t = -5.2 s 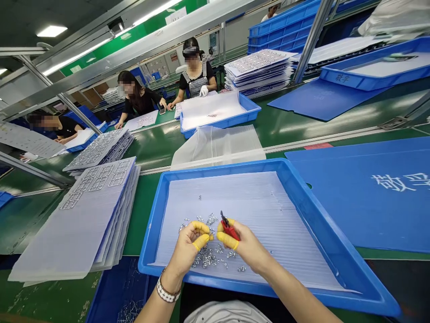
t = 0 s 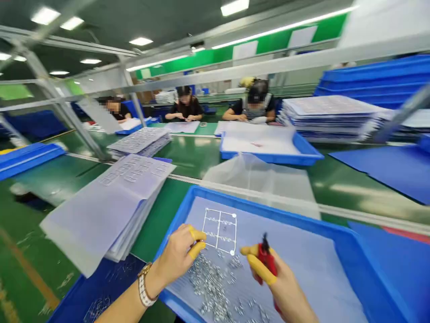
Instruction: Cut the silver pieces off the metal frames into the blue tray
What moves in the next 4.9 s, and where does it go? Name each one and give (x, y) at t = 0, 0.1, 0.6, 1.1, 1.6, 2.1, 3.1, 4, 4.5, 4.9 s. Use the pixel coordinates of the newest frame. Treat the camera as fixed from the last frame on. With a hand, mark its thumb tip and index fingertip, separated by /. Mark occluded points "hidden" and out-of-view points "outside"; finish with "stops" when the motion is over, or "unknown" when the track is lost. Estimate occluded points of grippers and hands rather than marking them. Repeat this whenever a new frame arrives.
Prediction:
red-handled cutting pliers: hidden (268, 261) (256, 278) (256, 284) (262, 289) (238, 292) (234, 288) (241, 276) (239, 277) (252, 284)
silver metal grid frame: (220, 231) (229, 242) (228, 272) (234, 291) (225, 268) (222, 267) (223, 267) (227, 275) stops
left hand: (202, 243)/(205, 240) (209, 255)/(214, 252) (223, 314)/(226, 237) outside/(234, 245) (223, 296)/(222, 238) (223, 296)/(221, 238) (224, 297)/(223, 240) (227, 311)/(228, 244) (226, 310)/(228, 245) (214, 292)/(223, 241)

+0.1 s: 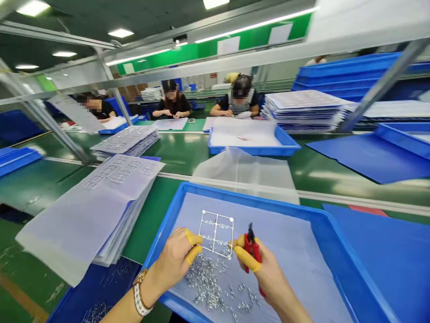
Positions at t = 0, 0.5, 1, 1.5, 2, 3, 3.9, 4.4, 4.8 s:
red-handled cutting pliers: (252, 247) (242, 264) (242, 270) (247, 273) (226, 280) (222, 277) (229, 264) (227, 265) (238, 270)
silver metal grid frame: (216, 234) (216, 262) (222, 279) (213, 259) (210, 258) (211, 258) (215, 265) stops
left hand: (198, 249)/(203, 245) (211, 303)/(213, 229) outside/(221, 236) (212, 286)/(210, 230) (211, 286)/(209, 231) (212, 286)/(211, 233) (215, 299)/(216, 236) (214, 299)/(216, 237) (202, 284)/(211, 233)
right hand: (235, 247)/(238, 249) (224, 263)/(229, 266) (224, 273)/(223, 271) (244, 278)/(240, 268) (225, 276)/(225, 261) (224, 276)/(224, 263) (229, 265)/(227, 248) (233, 265)/(230, 255) (240, 273)/(238, 257)

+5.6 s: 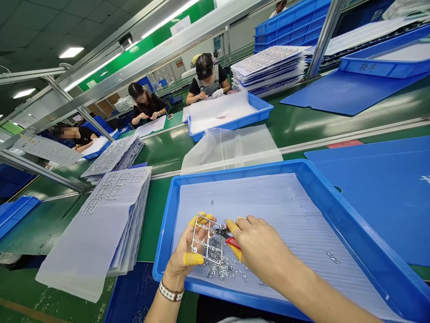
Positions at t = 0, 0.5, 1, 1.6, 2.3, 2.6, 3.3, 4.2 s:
red-handled cutting pliers: (230, 238) (230, 252) (228, 251) (243, 223) (232, 240) (229, 238) (229, 239) (224, 251)
silver metal grid frame: (208, 240) (205, 236) (206, 236) (224, 247) (211, 248) (212, 249) (213, 248) (209, 239)
left hand: (200, 262)/(203, 215) (200, 253)/(200, 212) (202, 255)/(201, 213) (211, 260)/(203, 220) (203, 263)/(208, 219) (206, 266)/(209, 219) (214, 271)/(211, 219) (213, 264)/(208, 217)
right hand: (235, 238)/(232, 232) (231, 253)/(227, 235) (233, 250)/(230, 241) (229, 228)/(231, 227) (235, 241)/(231, 233) (231, 237)/(227, 230) (235, 239)/(230, 232) (229, 250)/(223, 239)

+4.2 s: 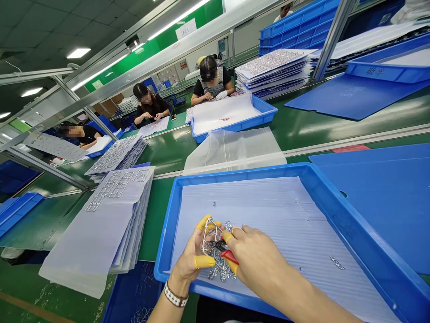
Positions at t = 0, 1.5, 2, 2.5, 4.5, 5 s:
red-handled cutting pliers: (227, 252) (232, 253) (232, 254) (233, 241) hidden hidden
silver metal grid frame: (212, 240) (209, 237) (211, 237) (209, 240) outside hidden
left hand: (216, 264)/(211, 218) (207, 253)/(204, 213) (209, 254)/(204, 214) (202, 252)/(204, 213) outside (84, 207)/(88, 202)
right hand: (232, 252)/(226, 240) (235, 255)/(234, 246) (238, 256)/(235, 248) (237, 242)/(235, 236) unknown

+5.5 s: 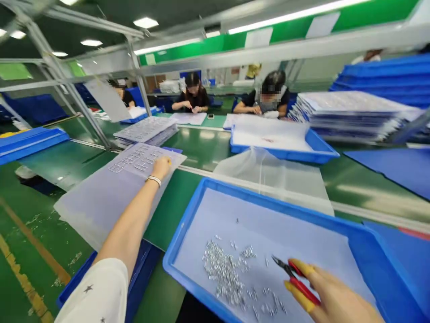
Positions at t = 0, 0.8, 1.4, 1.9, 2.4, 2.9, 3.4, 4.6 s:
red-handled cutting pliers: hidden (297, 272) (273, 284) (251, 284) (251, 284) (249, 283) (256, 272) (262, 279)
silver metal grid frame: (171, 161) (248, 261) (235, 263) (229, 257) (229, 257) (228, 258) (230, 263) (225, 263)
left hand: (176, 161)/(175, 156) (244, 277)/(234, 228) (247, 287)/(244, 235) (243, 286)/(239, 235) (243, 285)/(239, 234) (244, 288)/(240, 236) (246, 293)/(244, 240) (231, 271)/(237, 234)

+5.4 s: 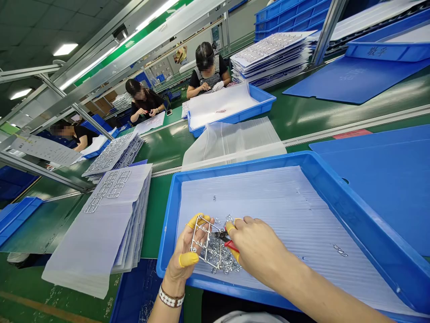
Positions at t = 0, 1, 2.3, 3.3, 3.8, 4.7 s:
red-handled cutting pliers: (229, 241) (227, 253) (243, 217) (233, 233) (225, 248) (224, 249)
silver metal grid frame: (206, 242) (205, 237) (220, 236) (211, 242) (210, 240) (208, 235)
left hand: (193, 256)/(200, 216) (193, 249)/(198, 213) (203, 258)/(196, 217) (199, 251)/(210, 214) (205, 255)/(206, 215) (207, 257)/(205, 214)
right hand: (235, 240)/(233, 236) (229, 252)/(229, 242) (226, 223)/(232, 221) (229, 234)/(225, 227) (225, 248)/(224, 239) (228, 247)/(228, 241)

